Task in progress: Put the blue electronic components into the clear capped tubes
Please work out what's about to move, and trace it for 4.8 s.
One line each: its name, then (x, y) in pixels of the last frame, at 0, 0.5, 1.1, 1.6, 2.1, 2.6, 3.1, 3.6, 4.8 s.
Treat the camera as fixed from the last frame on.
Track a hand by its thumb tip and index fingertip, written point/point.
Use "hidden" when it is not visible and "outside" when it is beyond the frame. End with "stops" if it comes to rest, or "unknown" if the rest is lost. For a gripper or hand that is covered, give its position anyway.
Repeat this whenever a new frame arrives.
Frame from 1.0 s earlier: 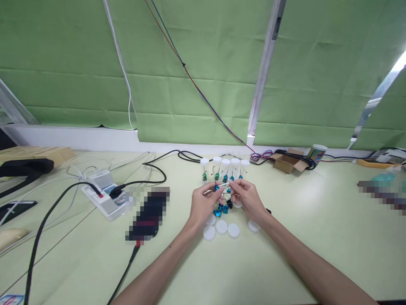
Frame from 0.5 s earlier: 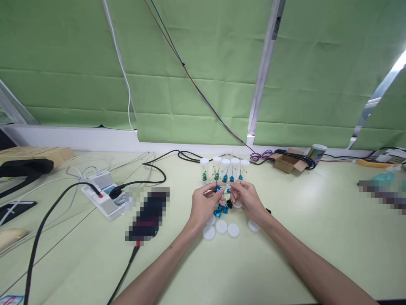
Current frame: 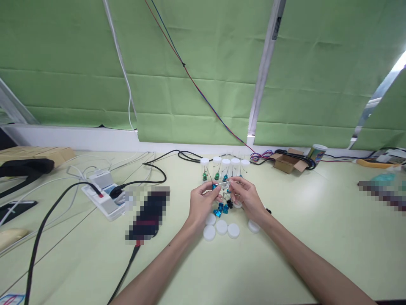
left hand: (223, 186)/(219, 184) (223, 186)/(219, 184) (226, 189)/(223, 186) (229, 190)/(225, 187) (229, 191)/(227, 188) (229, 190)/(226, 189) (225, 187)/(222, 186) stops
right hand: (232, 181)/(229, 182) (230, 183)/(227, 182) (232, 181)/(233, 189) (234, 179)/(238, 191) (232, 181)/(240, 193) (233, 179)/(237, 192) (232, 182)/(229, 180) (231, 181)/(232, 187) (232, 181)/(231, 184)

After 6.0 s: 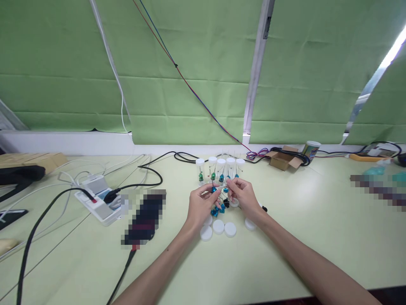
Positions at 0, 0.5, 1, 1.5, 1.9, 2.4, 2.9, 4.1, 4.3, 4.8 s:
right hand: (228, 179)/(231, 190) (228, 179)/(234, 191) (228, 179)/(227, 184) (226, 180)/(225, 183) (227, 180)/(227, 187) (226, 180)/(229, 191) (226, 180)/(232, 193) (228, 180)/(231, 189) (228, 180)/(232, 190) (227, 180)/(235, 192)

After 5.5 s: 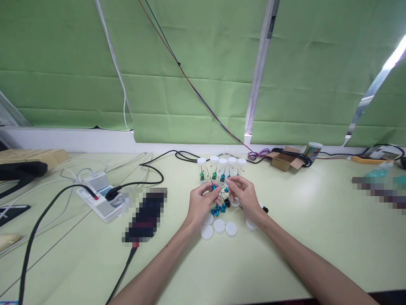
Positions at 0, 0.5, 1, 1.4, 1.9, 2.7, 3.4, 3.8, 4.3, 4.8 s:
right hand: (227, 181)/(228, 182) (228, 180)/(232, 189) (228, 182)/(237, 192) (230, 178)/(229, 187) (228, 182)/(226, 183) (230, 179)/(233, 189) (230, 180)/(233, 191) (230, 180)/(233, 190) (230, 180)/(233, 190) (231, 180)/(229, 187)

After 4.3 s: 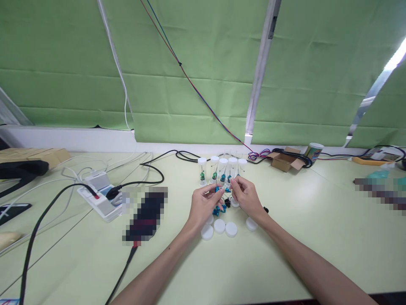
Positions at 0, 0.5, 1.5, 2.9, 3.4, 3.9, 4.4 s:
blue component with thin wire stem: (218, 189) (216, 188) (211, 197) (203, 185) (203, 186) (205, 187) (207, 188)
left hand: (226, 189)/(224, 188) (223, 187)/(221, 188) (213, 198)/(216, 198) (202, 180)/(200, 181) (203, 181)/(203, 182) (204, 182)/(205, 183) (206, 182)/(206, 184)
right hand: (231, 180)/(234, 190) (231, 181)/(229, 187) (231, 189)/(233, 197) (238, 184)/(233, 184) (241, 188)/(238, 191) (240, 187)/(238, 190) (237, 197)/(233, 192)

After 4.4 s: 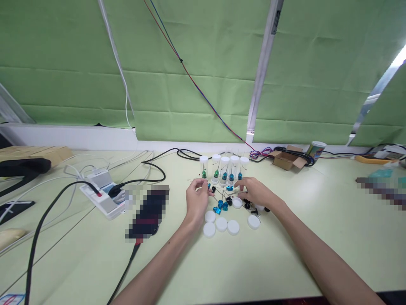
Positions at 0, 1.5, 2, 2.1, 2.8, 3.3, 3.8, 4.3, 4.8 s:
blue component with thin wire stem: (209, 186) (212, 186) (212, 187) (212, 187) (214, 187) (215, 189) (217, 191) (220, 192) (222, 192)
small black plastic clip: hidden hidden hidden hidden (247, 190) (247, 190) (239, 188) (225, 191) (225, 192)
left hand: (208, 180)/(208, 182) (213, 179)/(211, 183) (213, 179)/(211, 182) (213, 179)/(211, 183) (215, 180)/(213, 184) (215, 182)/(215, 185) (216, 184)/(218, 187) (222, 186)/(219, 188) (224, 188)/(221, 189)
right hand: (239, 195)/(235, 190) (247, 188)/(246, 190) (247, 194)/(245, 194) (247, 194)/(245, 195) (248, 191)/(246, 193) (249, 192)/(249, 195) (244, 188)/(238, 190) (231, 192)/(226, 191) (231, 193)/(228, 193)

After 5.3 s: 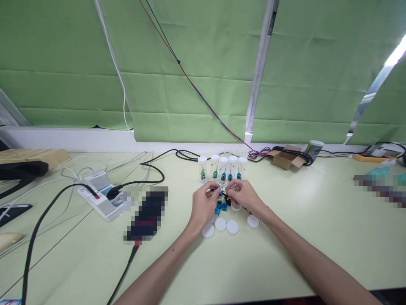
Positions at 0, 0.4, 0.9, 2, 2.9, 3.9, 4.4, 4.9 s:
blue component with thin wire stem: (221, 192) (218, 191) (216, 188) (216, 185) (219, 185) (218, 184) (220, 180) (217, 186)
left hand: (224, 189)/(223, 189) (220, 186)/(217, 186) (216, 182)/(213, 183) (216, 181)/(213, 181) (219, 183)/(215, 182) (218, 183)/(216, 180) (202, 175)/(210, 185) (206, 178)/(213, 187)
right hand: (228, 193)/(227, 193) (223, 192)/(224, 190) (220, 194)/(222, 188) (222, 188)/(221, 184) (224, 181)/(226, 187) stops

